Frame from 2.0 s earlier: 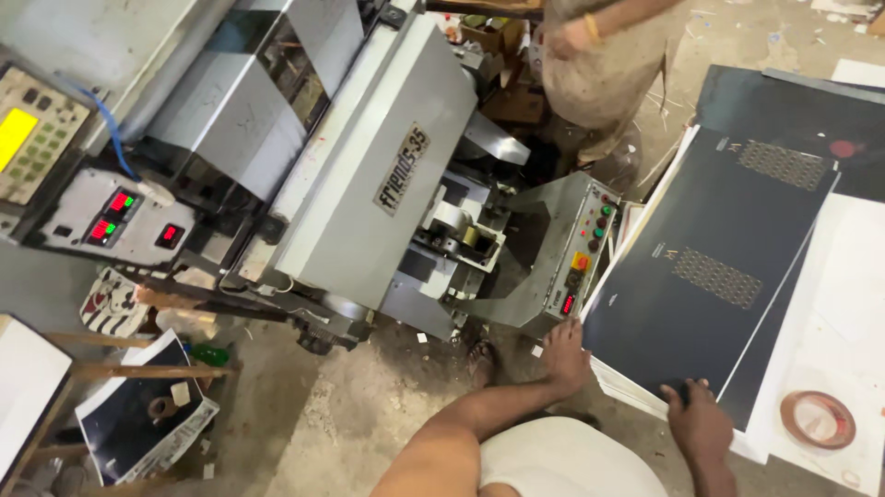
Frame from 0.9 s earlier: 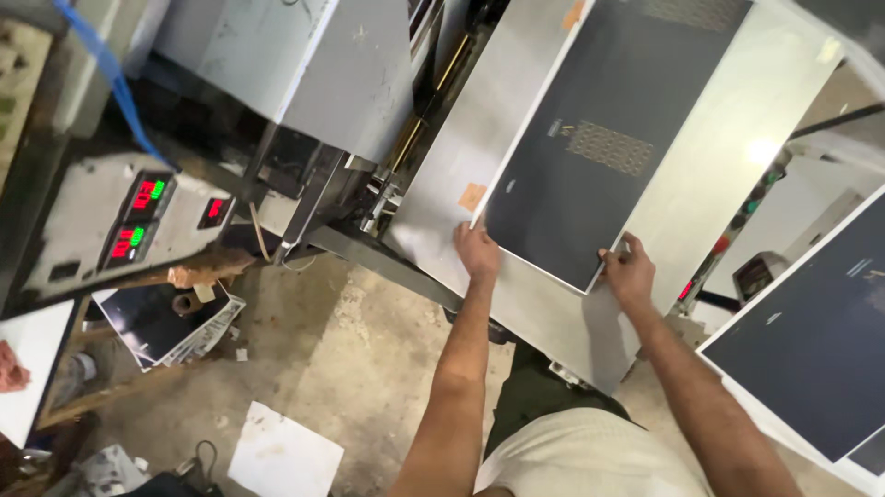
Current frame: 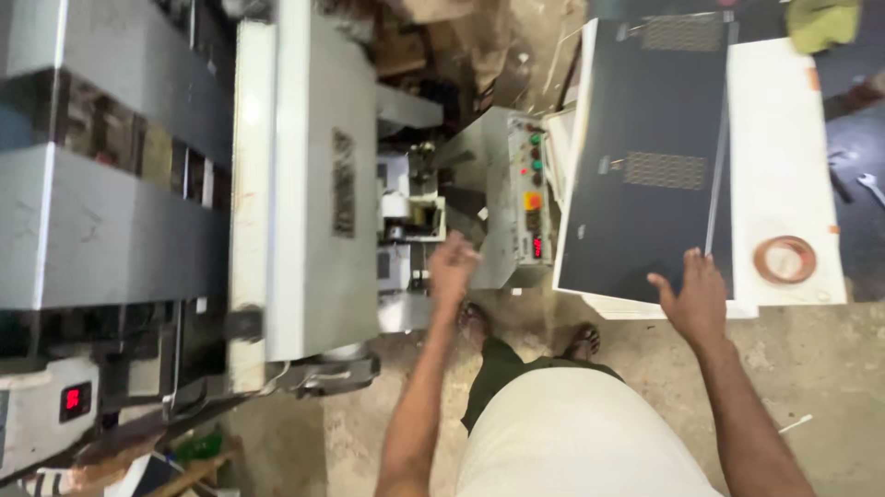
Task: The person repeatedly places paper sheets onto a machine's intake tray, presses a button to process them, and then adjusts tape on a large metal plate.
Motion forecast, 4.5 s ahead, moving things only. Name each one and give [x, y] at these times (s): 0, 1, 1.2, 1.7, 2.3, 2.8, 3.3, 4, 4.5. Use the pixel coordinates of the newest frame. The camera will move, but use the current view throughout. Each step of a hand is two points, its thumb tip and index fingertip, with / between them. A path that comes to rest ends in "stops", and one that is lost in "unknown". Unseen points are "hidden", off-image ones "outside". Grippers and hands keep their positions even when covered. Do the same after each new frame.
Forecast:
dark printed paper sheet: [650, 159] [606, 138] [512, 90] [425, 152] [307, 187] stops
left hand: [472, 252]/[463, 239] [516, 229]/[501, 203] [425, 238]/[411, 215] [372, 280]/[366, 264] [253, 329]/[243, 325] [137, 490]/[124, 480] [245, 334]/[245, 321] [242, 304]/[250, 313] [272, 339]/[286, 337]
right hand: [649, 274]/[688, 249] [651, 243]/[648, 233] [584, 214]/[577, 198] [458, 245]/[468, 226] [452, 231]/[449, 208] [362, 412]/[296, 407] [229, 296]/[212, 283] [246, 235]/[237, 223] [294, 241]/[291, 241]

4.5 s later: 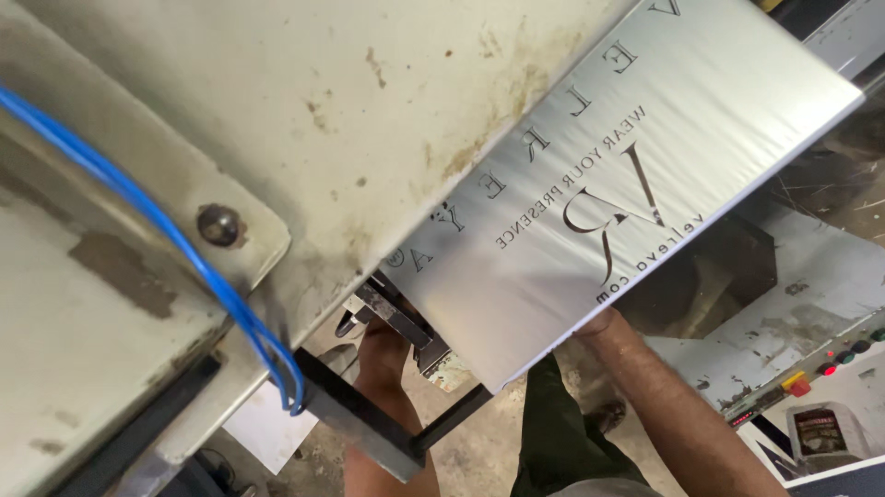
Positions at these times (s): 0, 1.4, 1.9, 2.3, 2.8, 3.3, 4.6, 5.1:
left hand: [404, 294]/[415, 295] [458, 375]/[456, 361] [498, 466]/[495, 446] outside/[656, 462] outside outside [550, 492]/[570, 480] outside/[695, 484]
right hand: [544, 283]/[535, 263] [731, 412]/[806, 425] [756, 383]/[818, 388] outside outside outside outside outside

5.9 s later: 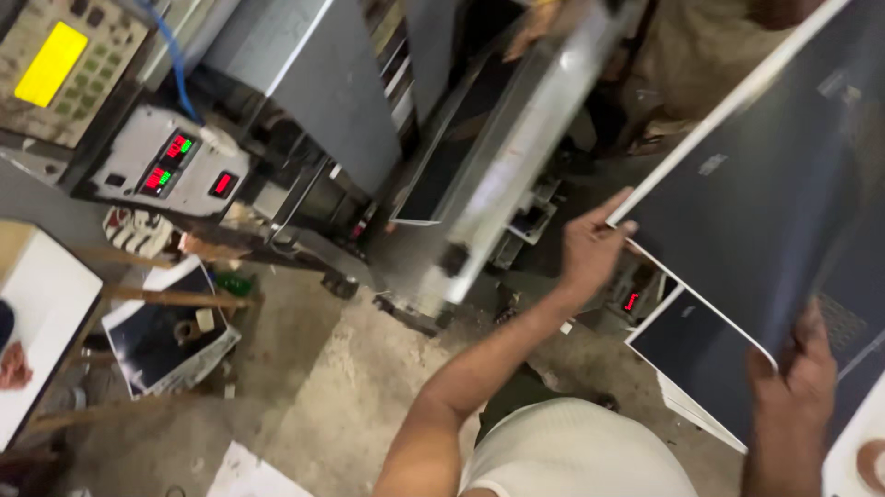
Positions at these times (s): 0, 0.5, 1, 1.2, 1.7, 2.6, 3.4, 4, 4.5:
dark printed paper sheet: [754, 186] [525, 128] [510, 79] [510, 79] hidden hidden hidden hidden hidden
dark printed paper sheet: [705, 359] [705, 359] [705, 359] [705, 359] [785, 251] [739, 172] [538, 159] hidden hidden
dark printed paper sheet: hidden hidden hidden hidden hidden [731, 272] [731, 272] [731, 272] [744, 242]
left hand: [636, 227]/[631, 192] [467, 234]/[469, 222] [437, 205]/[435, 201] [426, 194]/[429, 186] [642, 324]/[631, 303] [613, 217]/[611, 184] [451, 229]/[451, 220] [469, 186]/[473, 180] [599, 297]/[589, 288]
right hand: [784, 317]/[800, 289] [564, 247]/[581, 235] [570, 226]/[575, 217] [645, 277]/[670, 260] [690, 372]/[721, 365] [762, 296]/[770, 276] [541, 228]/[551, 218] [710, 324]/[750, 320] [685, 359]/[710, 355]

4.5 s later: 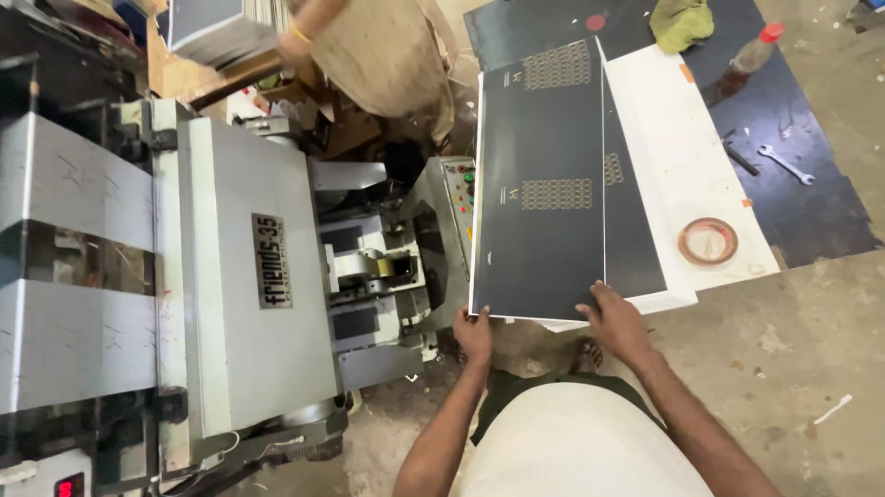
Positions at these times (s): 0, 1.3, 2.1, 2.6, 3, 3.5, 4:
dark printed paper sheet: [542, 182] [334, 219] hidden hidden hidden [208, 331] hidden
dark printed paper sheet: hidden [522, 249] [522, 249] [573, 169] [539, 175] [317, 220] [338, 217]
left hand: [486, 304]/[474, 302] [339, 329]/[331, 316] [259, 346]/[257, 337] [538, 303]/[508, 284] [496, 273]/[486, 252] [316, 322]/[290, 306] [342, 325]/[332, 312]
right hand: [581, 306]/[597, 285] [400, 279]/[405, 255] [553, 251]/[581, 228] [599, 293]/[617, 275] [613, 262]/[639, 244] [438, 257]/[442, 233] [405, 282]/[413, 259]

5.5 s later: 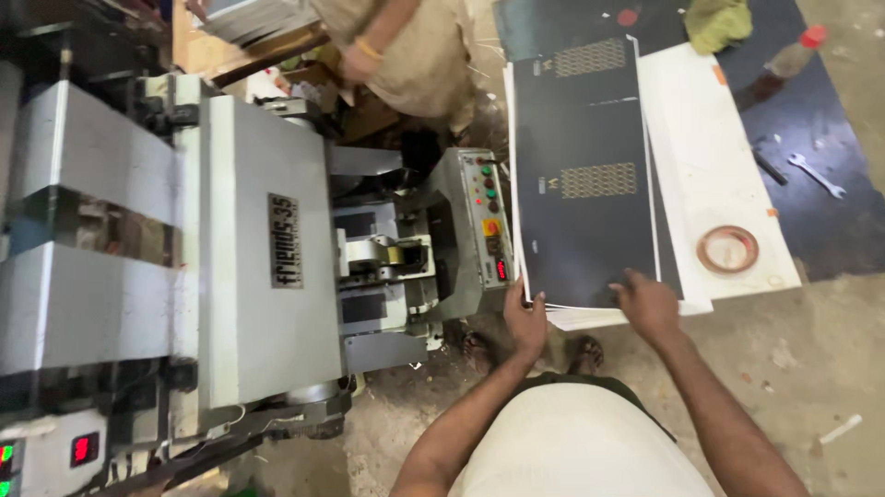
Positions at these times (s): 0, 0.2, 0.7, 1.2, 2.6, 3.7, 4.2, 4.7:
dark printed paper sheet: [584, 173] [571, 173] [404, 166] [373, 206] hidden [410, 125] hidden hidden
dark printed paper sheet: hidden hidden [580, 215] [580, 215] [578, 175] [350, 197] [335, 217] hidden
left hand: [541, 292]/[524, 271] [509, 260]/[501, 237] [349, 293]/[339, 278] [347, 318]/[341, 308] [526, 304]/[504, 282] [352, 303]/[348, 293] [334, 324]/[327, 319] [292, 293]/[293, 288]
right hand: [615, 286]/[631, 273] [627, 260]/[655, 244] [473, 245]/[480, 218] [415, 276]/[422, 252] [606, 301]/[618, 286] [415, 262]/[424, 236] [382, 276]/[390, 261] [532, 253]/[552, 225]

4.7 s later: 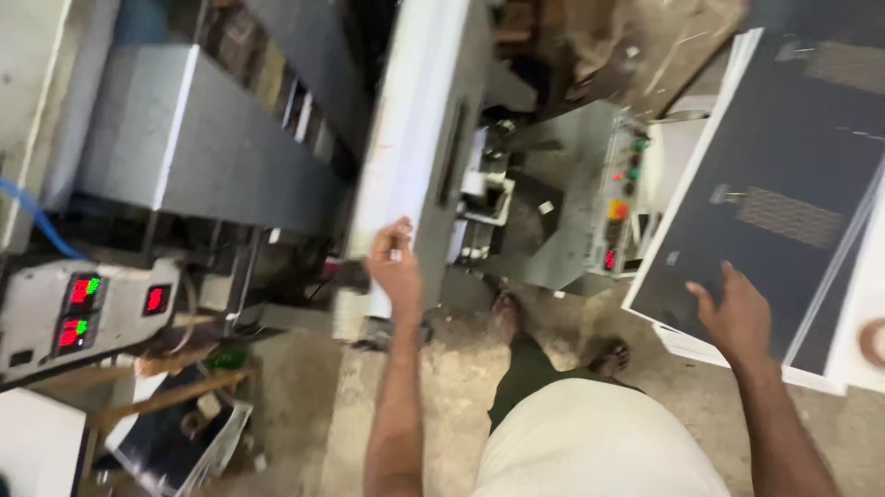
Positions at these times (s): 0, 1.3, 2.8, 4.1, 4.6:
dark printed paper sheet: [767, 200] [631, 147] hidden [371, 172] hidden
dark printed paper sheet: hidden [751, 211] [751, 211] [529, 105] [470, 157]
left hand: [403, 230]/[407, 225] [523, 235]/[518, 209] [521, 254]/[514, 246] [428, 229]/[422, 213] [404, 254]/[401, 242]
right hand: [689, 284]/[726, 263] [705, 253]/[694, 232] [698, 323]/[737, 308] [565, 222]/[582, 197] [496, 238]/[504, 224]

